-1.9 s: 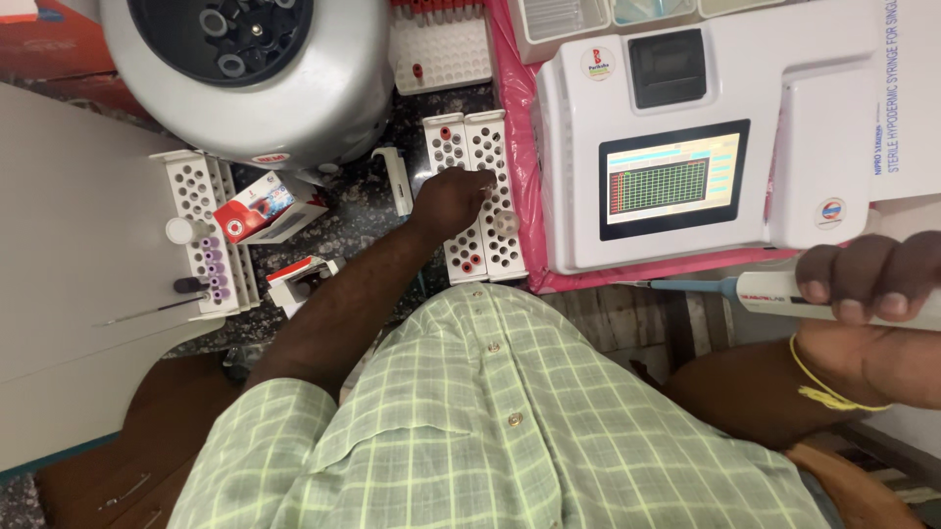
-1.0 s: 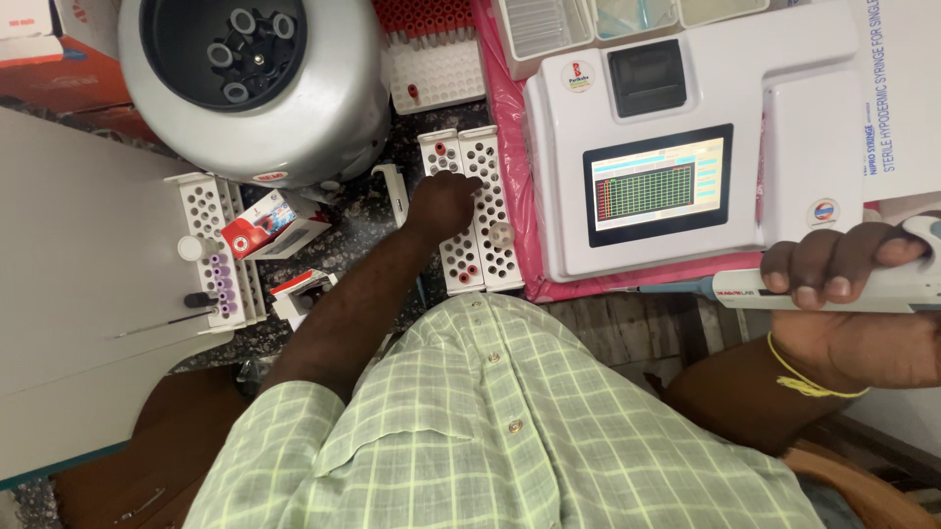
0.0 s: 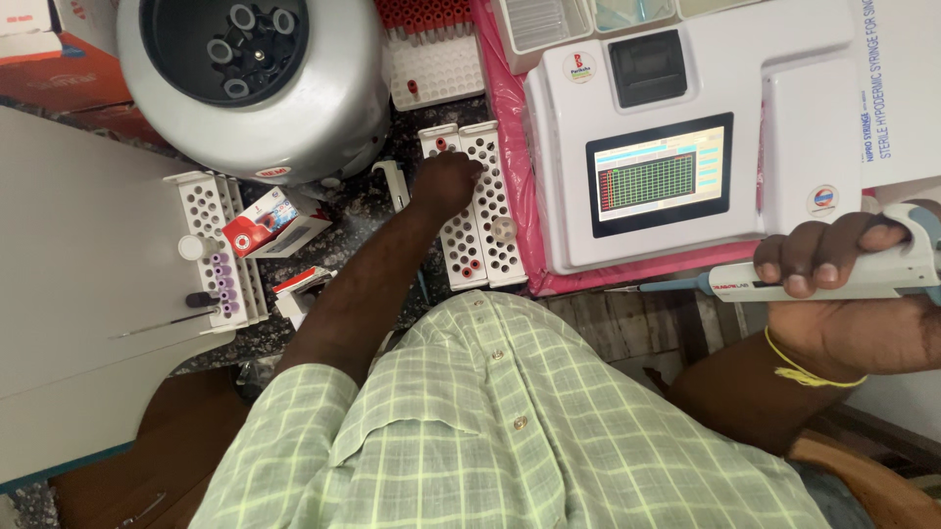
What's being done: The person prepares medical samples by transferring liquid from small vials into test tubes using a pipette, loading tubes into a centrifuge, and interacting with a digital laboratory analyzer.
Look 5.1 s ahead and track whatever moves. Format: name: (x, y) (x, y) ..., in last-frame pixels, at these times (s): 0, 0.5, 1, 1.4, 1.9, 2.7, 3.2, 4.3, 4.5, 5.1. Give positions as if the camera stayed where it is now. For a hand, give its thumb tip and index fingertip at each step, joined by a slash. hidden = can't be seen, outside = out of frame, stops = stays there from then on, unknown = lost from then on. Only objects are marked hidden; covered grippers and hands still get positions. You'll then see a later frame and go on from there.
white and blue micropipette: (787, 281) (796, 279) (638, 261) (421, 255) (298, 298) (279, 334) (530, 192) (768, 188) (794, 190) (860, 234)
clear test tube: (476, 176) (436, 183) (380, 254) (331, 317) (314, 336) (322, 330) (340, 308) (351, 218) (383, 194) (520, 134)
clear pipette tip: (617, 289) (613, 284) (454, 289) (302, 339) hidden hidden (372, 286) (606, 234) (626, 231) (677, 245)
left hand: (472, 179)/(483, 169) (422, 174)/(411, 172) (343, 276)/(368, 259) (321, 313)/(343, 301) (304, 335)/(326, 317) (319, 319)/(338, 308) (327, 306)/(346, 294) (345, 214)/(333, 194) (375, 191)/(364, 169) (519, 139)/(522, 122)
right hand: outside/(861, 269) outside/(886, 267) (830, 247)/(728, 229) (543, 206)/(439, 205) (373, 235)/(293, 275) (313, 278)/(270, 307) (669, 103)/(591, 135) (922, 169)/(838, 166) outside/(871, 178) outside

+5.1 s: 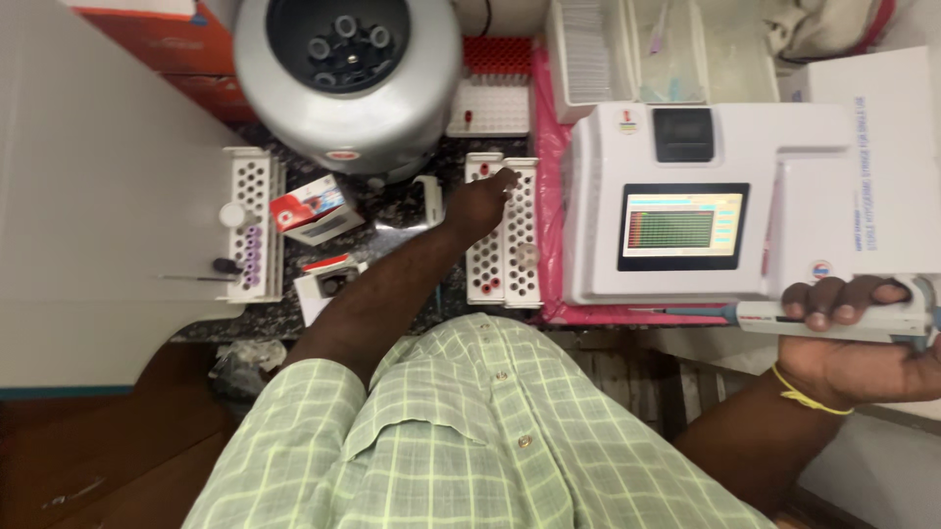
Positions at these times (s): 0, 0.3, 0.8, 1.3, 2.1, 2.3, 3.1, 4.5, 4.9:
white and blue micropipette: (801, 319) (801, 312) (651, 282) (386, 350) (303, 367) (312, 363) (496, 331) (335, 382) (299, 387)
clear pipette tip: (643, 310) (641, 305) (523, 299) (322, 377) hidden hidden hidden hidden hidden
left hand: (509, 194)/(513, 180) (509, 201)/(519, 188) (523, 301)/(537, 292) (358, 356)/(369, 357) (172, 460)/(172, 447) (164, 463)/(147, 448) (295, 380)/(302, 352) (377, 363)/(368, 343) (340, 369)/(329, 350)
right hand: outside/(870, 322) outside/(877, 321) (787, 299)/(723, 261) (469, 341)/(428, 310) (358, 342)/(322, 355) (356, 353)/(338, 352) (630, 368)/(534, 340) (526, 196)/(525, 193) (524, 188)/(531, 190)

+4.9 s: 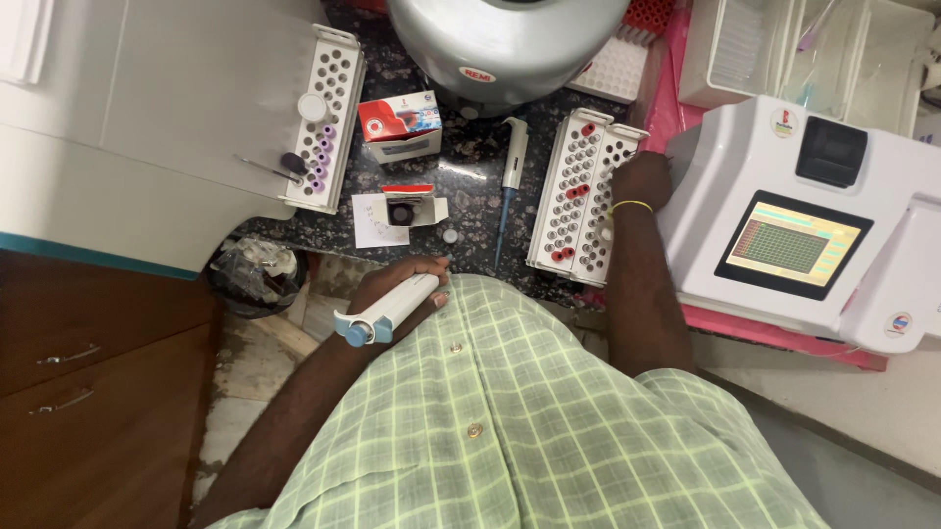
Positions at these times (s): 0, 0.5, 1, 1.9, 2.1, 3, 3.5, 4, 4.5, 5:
white and blue micropipette: (400, 301) (371, 310) (336, 335) (374, 383) (405, 394) (824, 385) (823, 369) (789, 344) (650, 307) (645, 309)
clear pipette tip: hidden (573, 218) (487, 280) hidden hidden (714, 294) (724, 281) hidden hidden hidden
left hand: (446, 296)/(441, 273) (427, 312)/(427, 286) (394, 355)/(409, 321) (442, 407)/(452, 380) (465, 412)/(480, 383) (592, 209)/(613, 200) (608, 195)/(606, 193) (711, 347)/(737, 299) (631, 322)/(633, 295) (626, 325)/(628, 295)
right hand: (632, 163)/(637, 167) (584, 214)/(585, 207) (500, 293)/(495, 285) (494, 337)/(498, 351) (500, 337)/(498, 348) outside/(864, 438) outside/(884, 435) (909, 435)/(813, 400) (884, 252)/(887, 248) (865, 248)/(865, 243)

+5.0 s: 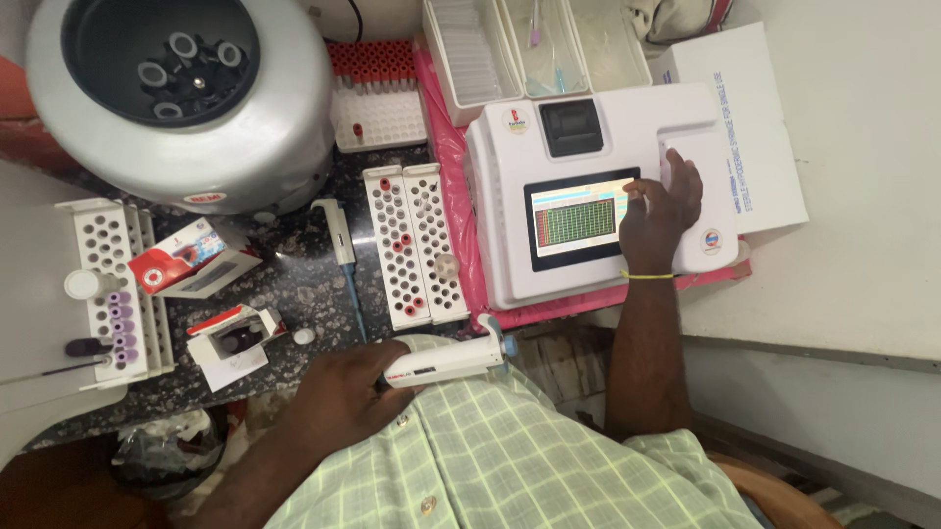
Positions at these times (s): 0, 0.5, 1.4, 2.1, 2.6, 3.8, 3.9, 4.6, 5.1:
white and blue micropipette: (431, 366) (430, 362) (432, 361) (435, 361) (440, 365) outside outside (399, 514) (418, 494)
left hand: (417, 391)/(410, 360) (412, 390)/(411, 361) (414, 390)/(410, 364) (420, 388)/(416, 363) (426, 395)/(420, 370) outside outside outside/(375, 510) outside/(399, 490)
right hand: (632, 197)/(627, 194) (635, 205)/(630, 203) (629, 224)/(624, 224) (640, 228)/(635, 226) (639, 239)/(630, 234) (627, 264)/(629, 242) (624, 244)/(618, 238) (630, 220)/(625, 217) (615, 220)/(608, 223)

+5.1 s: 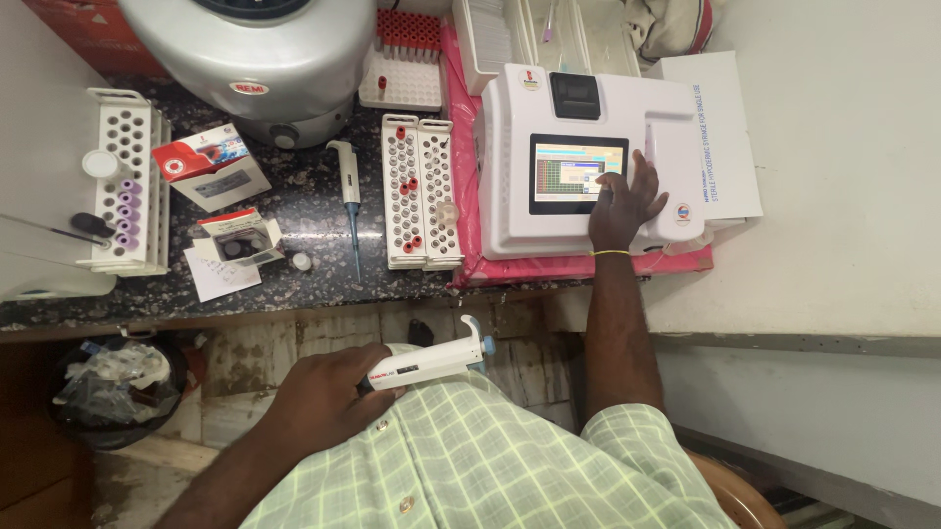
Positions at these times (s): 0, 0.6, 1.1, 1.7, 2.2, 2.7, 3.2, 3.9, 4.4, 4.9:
white and blue micropipette: (415, 366) (416, 360) (411, 360) (406, 357) (402, 354) (392, 353) (408, 347) (440, 286) (393, 276) (410, 270)
left hand: (397, 394)/(397, 362) (397, 390)/(397, 355) (394, 391)/(390, 357) (385, 390)/(378, 359) (381, 386)/(379, 348) (375, 385)/(371, 355) (396, 382)/(391, 355) (309, 339)/(320, 336) (289, 354)/(291, 353) (287, 354)/(286, 336)
right hand: (604, 186)/(598, 188) (608, 185)/(602, 185) (605, 189)/(599, 187) (591, 185)/(583, 187) (591, 188)/(585, 186) (605, 180)/(596, 176) (467, 375)/(432, 330) (482, 283)/(486, 249) (424, 255)/(425, 226) (446, 239)/(449, 204)

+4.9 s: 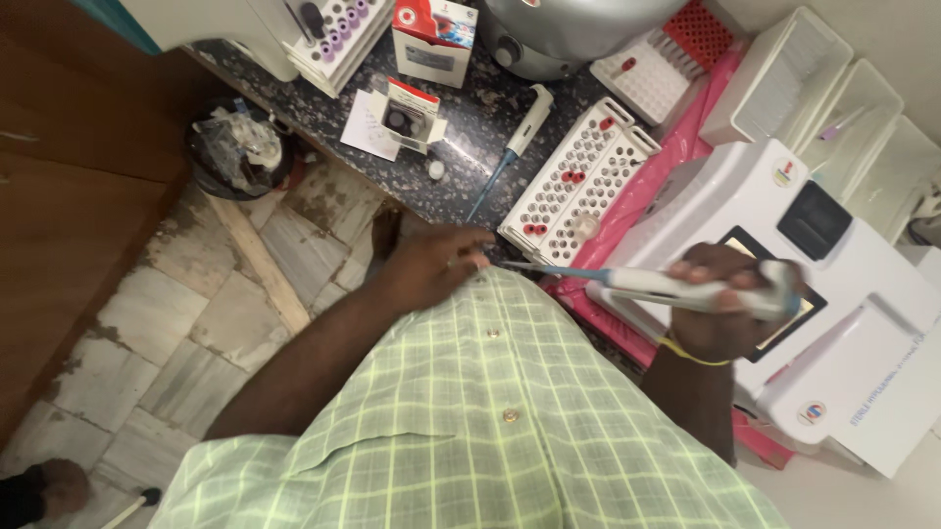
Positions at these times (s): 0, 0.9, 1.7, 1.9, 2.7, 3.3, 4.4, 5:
white and blue micropipette: (659, 288) (783, 306) (793, 404) (788, 420) (796, 428) (830, 416) (900, 74) (808, 25)
clear pipette tip: (507, 264) (663, 223) (698, 305) (678, 309) (694, 316) (701, 308) (628, 135) (579, 139)
clear test tube: hidden hidden hidden hidden (618, 198) (658, 181) (596, 147) (564, 147)
left hand: (480, 264)/(486, 247) (511, 205)/(508, 202) (618, 195)/(628, 193) (615, 187)/(627, 191) (611, 201)/(622, 200) (661, 176)/(662, 166) (575, 137)/(595, 150) (574, 122)/(595, 137)
right hand: (725, 292)/(760, 268) (922, 386)/(862, 345) (906, 520)/(854, 444) outside/(869, 471) outside/(876, 481) outside/(911, 461) outside outside

